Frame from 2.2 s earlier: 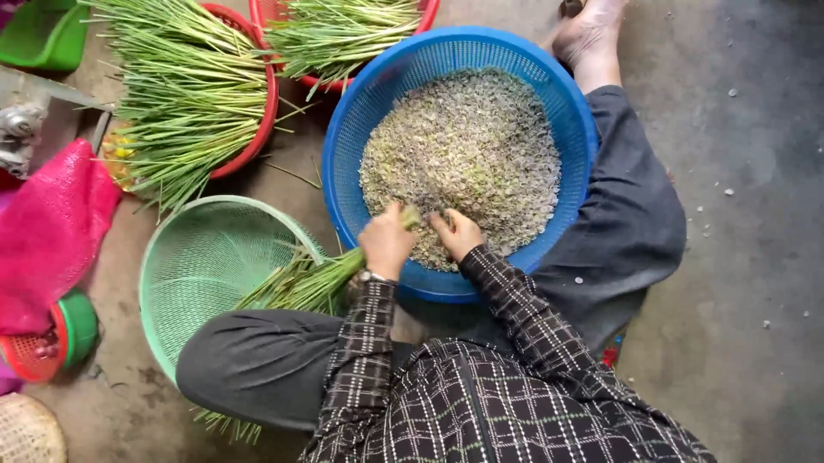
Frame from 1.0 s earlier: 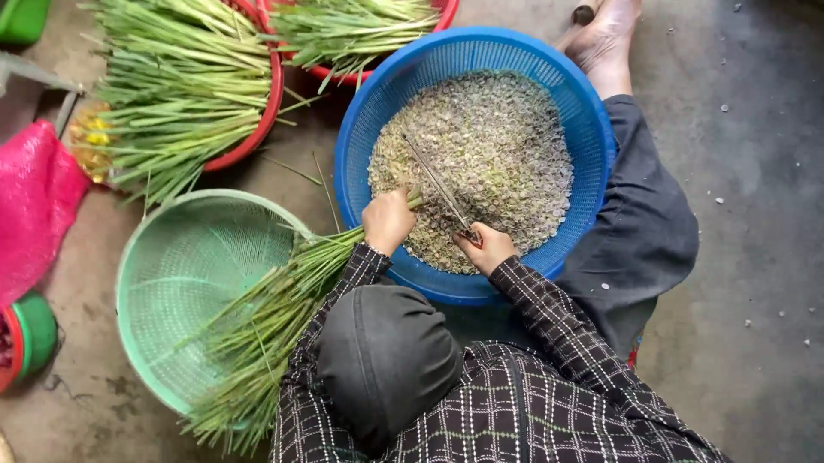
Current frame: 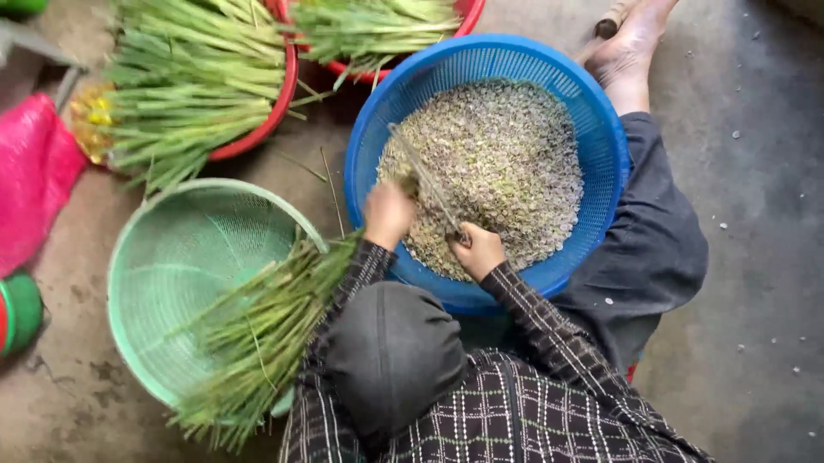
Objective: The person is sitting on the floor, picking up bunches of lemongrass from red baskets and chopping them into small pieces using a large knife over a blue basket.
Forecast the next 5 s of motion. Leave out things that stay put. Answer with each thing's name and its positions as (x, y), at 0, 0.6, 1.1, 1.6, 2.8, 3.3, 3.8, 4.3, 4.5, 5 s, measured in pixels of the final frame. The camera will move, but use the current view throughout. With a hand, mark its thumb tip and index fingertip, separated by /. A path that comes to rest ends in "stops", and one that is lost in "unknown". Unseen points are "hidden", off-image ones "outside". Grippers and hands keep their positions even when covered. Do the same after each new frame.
large slicing knife: (429, 186) (437, 179) (454, 150) (427, 147) (416, 207) (425, 194) (428, 183) (420, 192) (457, 191) (445, 200)
bunch of lemongrass stalks: (324, 273) (331, 283) (332, 290) (329, 284) (350, 273) (357, 277) (355, 286) (335, 286) (329, 270) (321, 282)
left hand: (420, 199)/(410, 190) (415, 199)/(420, 197) (445, 260)/(447, 258) (448, 241)/(439, 229) (411, 217)/(416, 212) (424, 216)/(426, 219) (436, 232)/(443, 230) (426, 237)/(426, 230) (421, 216)/(422, 199) (411, 216)/(406, 207)
right hand: (448, 244)/(463, 244) (457, 238)/(468, 237) (434, 229)/(450, 213) (427, 211)/(444, 210) (442, 260)/(453, 254) (450, 246)/(461, 245) (456, 230)/(465, 230) (449, 239)/(462, 241) (455, 234)/(475, 241) (469, 247)/(470, 245)

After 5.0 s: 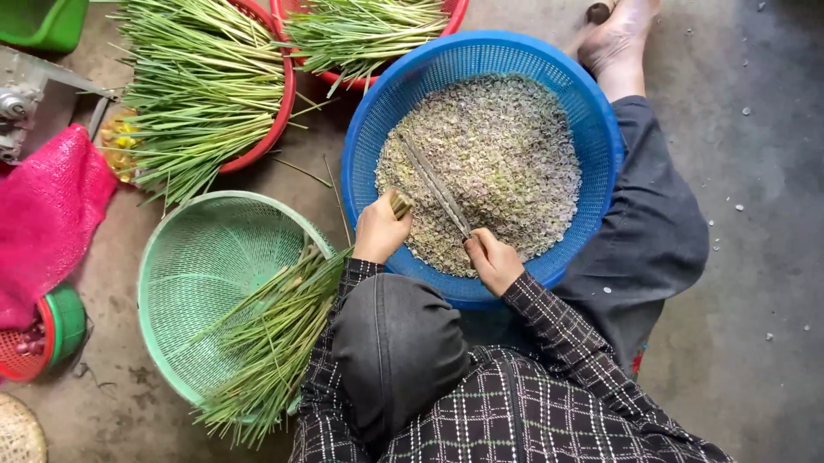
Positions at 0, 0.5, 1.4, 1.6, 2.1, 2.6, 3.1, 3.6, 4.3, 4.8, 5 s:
large slicing knife: (442, 195) (433, 200) (410, 207) (424, 200) (413, 201) (414, 195) (402, 217) (414, 129) (422, 133) (415, 206) (419, 193)
bunch of lemongrass stalks: (322, 280) (314, 270) (330, 287) (325, 282) (318, 270) (348, 282) (344, 280) (329, 282) (355, 277) (354, 275) (347, 275)
left hand: (408, 213)/(404, 204) (388, 203)/(388, 192) (399, 214)/(396, 230) (407, 229)/(405, 223) (395, 215)/(394, 215) (415, 229)/(417, 234) (396, 213)/(397, 213) (428, 230)/(422, 221) (438, 248)/(439, 254) (398, 211)/(398, 202) (408, 222)/(407, 219)
right hand: (467, 241)/(469, 239) (466, 244)/(460, 250) (445, 244)/(443, 249) (450, 229)/(456, 240) (447, 241)/(447, 242) (447, 231)/(451, 239) (439, 256)/(451, 264) (409, 207)/(430, 197) (425, 209)/(435, 197) (453, 252)/(452, 251) (448, 232)/(450, 238)

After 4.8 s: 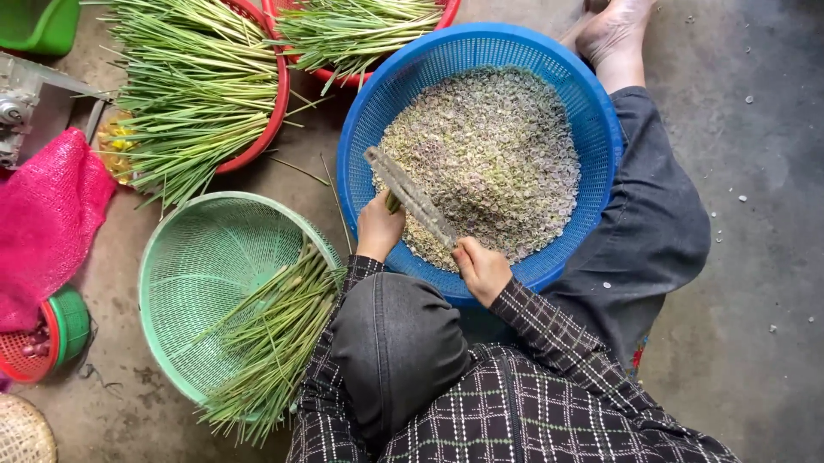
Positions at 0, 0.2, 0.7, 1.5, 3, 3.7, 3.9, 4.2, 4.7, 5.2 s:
large slicing knife: (417, 203) (421, 191) (409, 186) (420, 157) (391, 197) (420, 183) (414, 181) (409, 176) (399, 184) (399, 177)
bunch of lemongrass stalks: (358, 273) (351, 273) (353, 274) (313, 243) (355, 255) (374, 248) (387, 254) (390, 256) (384, 255) (380, 255)
left hand: (401, 209)/(401, 199) (411, 219)/(410, 216) (411, 215)/(414, 212) (406, 231)/(416, 221) (379, 201)/(381, 192) (387, 198)/(399, 196) (410, 205)/(414, 198) (413, 211)/(420, 213) (408, 201)/(413, 205) (398, 202)/(400, 205)
right hand: (455, 250)/(455, 249) (450, 230)/(453, 235) (440, 230)/(446, 237) (436, 183)/(426, 208) (421, 244)/(430, 236) (436, 231)/(448, 232) (436, 229)/(453, 232) (434, 225)/(445, 225) (430, 233)/(439, 231) (434, 228)/(444, 226)

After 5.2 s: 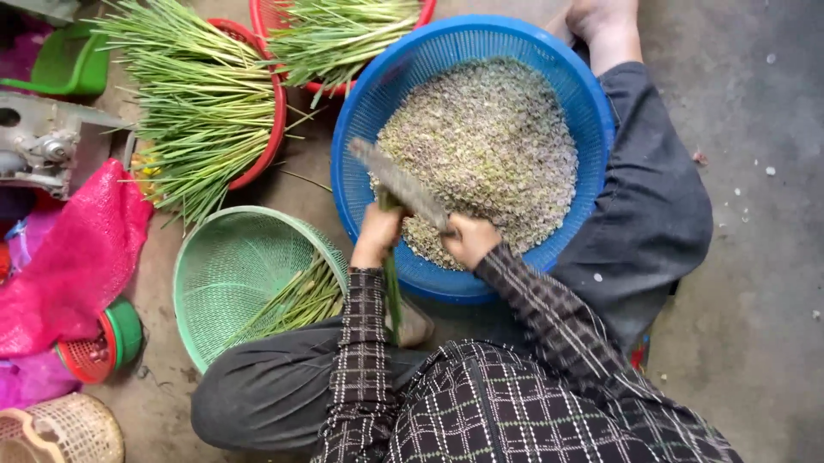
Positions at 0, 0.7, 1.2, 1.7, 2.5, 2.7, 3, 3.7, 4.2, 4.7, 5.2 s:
large slicing knife: (406, 188) (415, 199) (405, 206) (406, 177) (399, 190) (400, 178) (397, 202) (412, 168) (400, 179) (399, 208) (447, 157)
bunch of lemongrass stalks: (391, 268) (334, 254) (335, 267) (358, 275) (364, 284) (364, 280) (352, 272) (376, 285) (361, 277) (356, 277) (349, 270)
left hand: (405, 214)/(408, 216) (389, 214)/(399, 205) (382, 208)/(383, 206) (415, 223)/(418, 221) (411, 228)/(417, 224) (414, 224)/(420, 231) (379, 210)/(386, 211) (438, 226)/(437, 234) (405, 217)/(408, 227) (386, 209)/(392, 217) (424, 218)/(417, 207)
right hand: (445, 236)/(455, 233) (449, 245)/(466, 241) (441, 249)/(455, 247) (442, 225)/(452, 223) (436, 236)/(453, 236) (436, 228)/(451, 228) (435, 245)/(448, 246) (435, 220)/(446, 215) (438, 229)/(444, 221) (444, 252)/(449, 245) (433, 217)/(444, 210)

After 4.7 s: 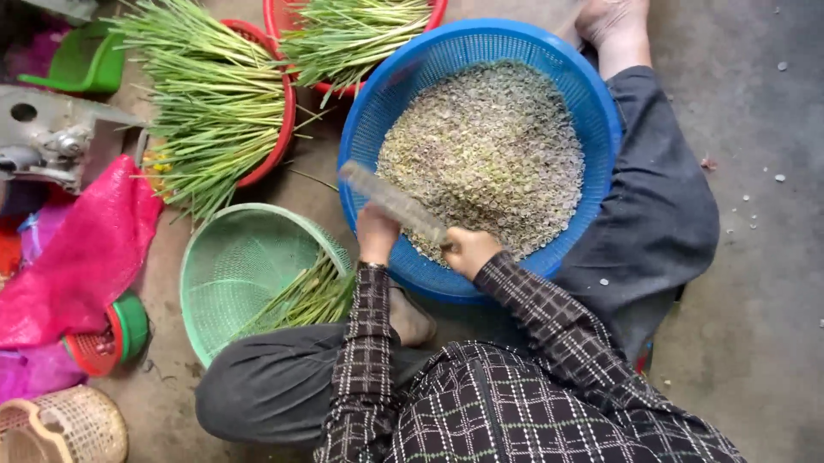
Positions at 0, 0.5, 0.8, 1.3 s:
large slicing knife: (399, 208) (447, 157) (430, 154) (414, 186)
bunch of lemongrass stalks: (355, 277) (349, 270) (361, 272) (330, 269)
left hand: (385, 209)/(391, 217) (423, 218)/(417, 208) (436, 242)/(434, 219) (388, 212)/(388, 197)
right hand: (444, 253)/(449, 245) (433, 217)/(443, 211) (426, 225)/(434, 213) (441, 239)/(450, 232)

